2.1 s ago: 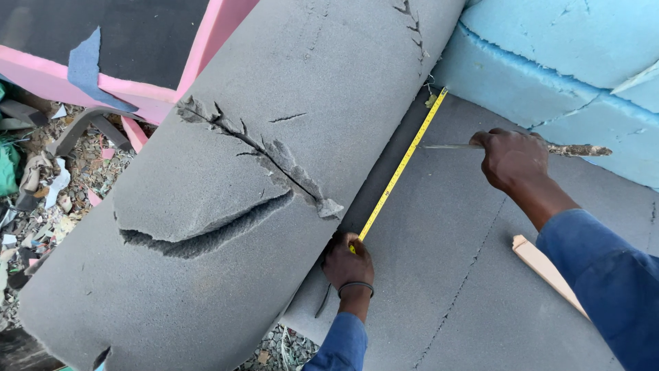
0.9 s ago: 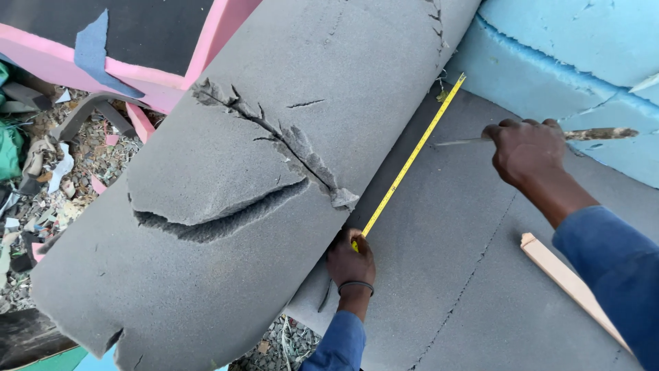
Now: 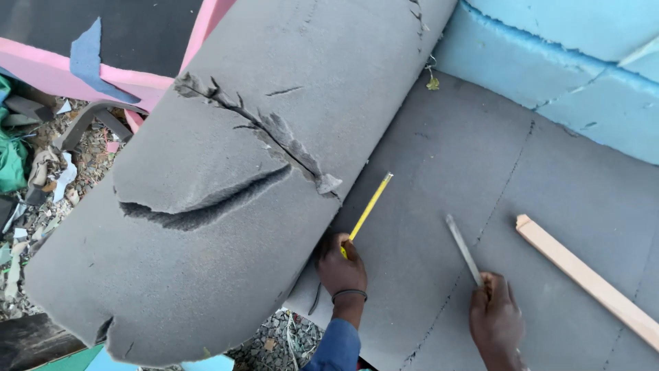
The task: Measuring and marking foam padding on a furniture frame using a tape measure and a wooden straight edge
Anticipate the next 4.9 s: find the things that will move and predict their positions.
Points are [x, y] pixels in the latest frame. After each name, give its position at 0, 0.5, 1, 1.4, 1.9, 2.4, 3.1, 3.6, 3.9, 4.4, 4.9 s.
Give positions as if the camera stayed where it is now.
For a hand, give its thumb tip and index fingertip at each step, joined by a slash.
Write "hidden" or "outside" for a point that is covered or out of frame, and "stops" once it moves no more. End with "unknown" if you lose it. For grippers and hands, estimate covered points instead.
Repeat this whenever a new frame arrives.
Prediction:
yellow tape measure: [366, 214] [388, 209] [371, 141] [340, 11] [279, 32] [280, 29] [297, 33] [387, 214] [390, 190] [379, 185] [378, 185]
long knife with wrapped handle: [476, 274] [455, 224] [475, 75] [419, 0] outside outside outside [475, 275] [477, 291] stops
left hand: [347, 244]/[351, 238] [359, 243]/[366, 237] [331, 201]/[340, 195] [292, 91]/[294, 81] [232, 131]/[225, 120] [230, 122]/[231, 120] [235, 126]/[238, 127] [347, 262]/[352, 264] [356, 237]/[359, 237] [352, 232]/[354, 231] [350, 231]/[354, 232]
right hand: [484, 288]/[482, 276] [433, 214]/[433, 204] [433, 76]/[438, 56] outside outside outside outside [463, 268]/[455, 270] [456, 277]/[459, 298] stops

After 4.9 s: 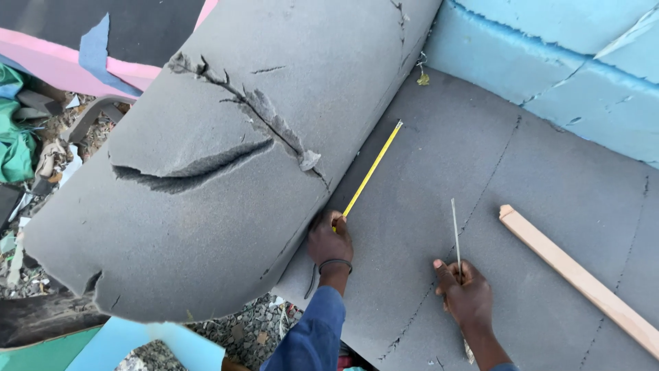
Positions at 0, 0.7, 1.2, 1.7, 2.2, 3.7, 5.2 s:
yellow tape measure: [369, 175] [374, 174] [373, 175] [373, 174] [370, 169] [420, 261] [629, 368]
long knife with wrapped handle: [460, 276] [460, 276] [450, 256] [429, 240] [439, 232] outside outside
wooden straight edge: [583, 280] [583, 280] [583, 280] [583, 280] [583, 280] [583, 280] outside
left hand: [340, 219]/[345, 221] [340, 221]/[346, 221] [343, 219]/[344, 220] [344, 219]/[344, 220] [344, 217]/[342, 218] [382, 297]/[379, 305] outside
right hand: [438, 261]/[445, 284] [438, 261]/[446, 282] [417, 246]/[396, 231] [396, 232]/[372, 224] [396, 229]/[387, 232] outside outside

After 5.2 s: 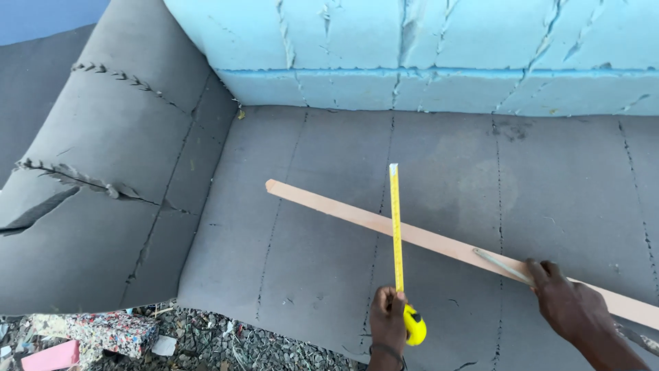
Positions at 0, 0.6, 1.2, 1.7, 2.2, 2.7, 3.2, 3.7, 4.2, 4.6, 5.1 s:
yellow tape measure: [398, 253] [324, 271] [377, 250] [473, 234] [515, 227] [518, 252] [493, 222] [482, 210] [488, 214] stops
long knife with wrapped handle: [551, 292] [435, 337] [464, 339] [540, 351] [587, 289] [549, 267] [569, 262] [567, 266] [584, 216] [581, 225] [624, 191]
wooden straight edge: [474, 256] [354, 318] [393, 321] [410, 325] [395, 310] stops
left hand: [400, 293]/[398, 301] [331, 309]/[335, 318] [381, 292]/[383, 299] [471, 273]/[474, 276] [506, 263]/[509, 266] [520, 317]/[520, 322] [495, 286]/[500, 288] [479, 274]/[483, 275] [480, 280]/[485, 283] [476, 279]/[487, 279] [485, 278]/[489, 279]
right hand: [528, 286]/[526, 261] [393, 333]/[382, 308] [433, 330]/[422, 311] [537, 345]/[538, 328] [564, 282]/[557, 286] [518, 246]/[515, 248] [560, 252]/[561, 263] [570, 269]/[563, 258] [584, 218]/[569, 203] [568, 220]/[555, 207] [583, 173]/[570, 173]

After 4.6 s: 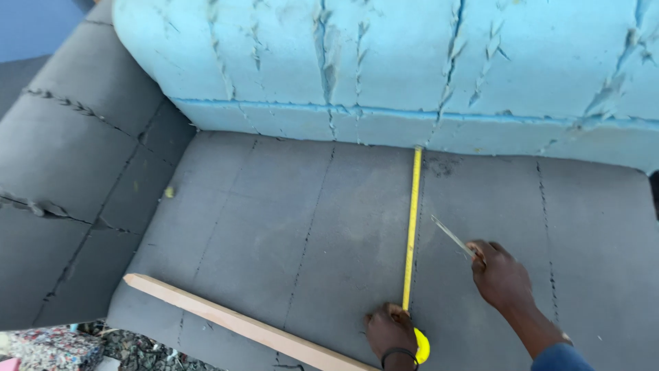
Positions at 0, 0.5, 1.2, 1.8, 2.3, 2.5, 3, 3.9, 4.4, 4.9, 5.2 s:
long knife with wrapped handle: [489, 266] [522, 235] [520, 195] [509, 180] [509, 195] [511, 196] [513, 191] [509, 187] [516, 188] [501, 183] [520, 187]
right hand: [477, 260]/[468, 247] [486, 216]/[480, 214] [486, 190]/[475, 186] [476, 182]/[465, 177] [476, 200]/[464, 197] [476, 199]/[466, 197] [479, 194]/[468, 192] [473, 191]/[463, 190] [480, 193]/[471, 191] [467, 191]/[457, 189] [483, 192]/[474, 191]

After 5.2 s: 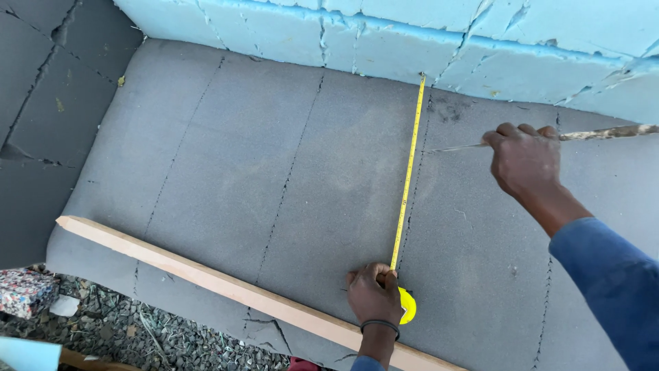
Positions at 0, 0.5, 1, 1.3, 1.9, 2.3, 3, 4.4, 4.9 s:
yellow tape measure: [405, 196] [405, 195] [403, 199] [387, 187] [368, 168] [361, 181] [403, 244] stops
long knife with wrapped handle: [544, 138] [555, 158] [468, 336] outside [475, 297] [459, 214] [501, 216] [431, 276] [433, 281]
wooden straight edge: [276, 305] [276, 305] [276, 305] [316, 325] [393, 275] [381, 204] [429, 107] stops
left hand: [391, 276]/[393, 276] [392, 275]/[393, 275] [390, 273]/[392, 272] [380, 270]/[380, 270] [369, 279]/[369, 284] [371, 295]/[372, 301] [380, 337]/[380, 338] [389, 292]/[393, 296] [392, 290]/[392, 294]
right hand: [499, 141]/[485, 140] [508, 153]/[499, 147] [427, 337]/[447, 318] outside/[424, 339] [444, 296]/[442, 257] [430, 215]/[427, 186] [465, 198]/[478, 193] [410, 276]/[403, 276] [409, 279]/[405, 274]

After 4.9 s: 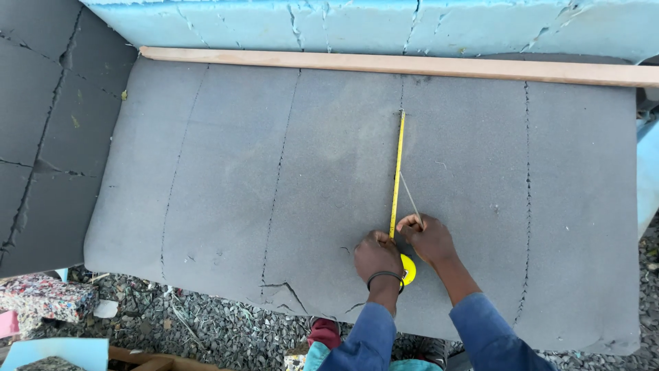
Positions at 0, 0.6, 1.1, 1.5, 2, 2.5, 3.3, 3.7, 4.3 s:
yellow tape measure: [395, 198] [395, 199] [397, 196] [398, 196] [398, 195] [397, 196] [384, 188] stops
long knife with wrapped handle: [424, 228] [426, 216] [503, 247] [507, 234] [502, 233] [495, 224] [481, 218] [514, 225] [525, 230]
right hand: [403, 229]/[399, 226] [419, 201]/[415, 220] [454, 239]/[446, 230] [454, 228]/[440, 218] [448, 227]/[440, 223] [442, 223]/[436, 221] [423, 222]/[416, 218] [452, 227]/[444, 222] [464, 223]/[458, 217]

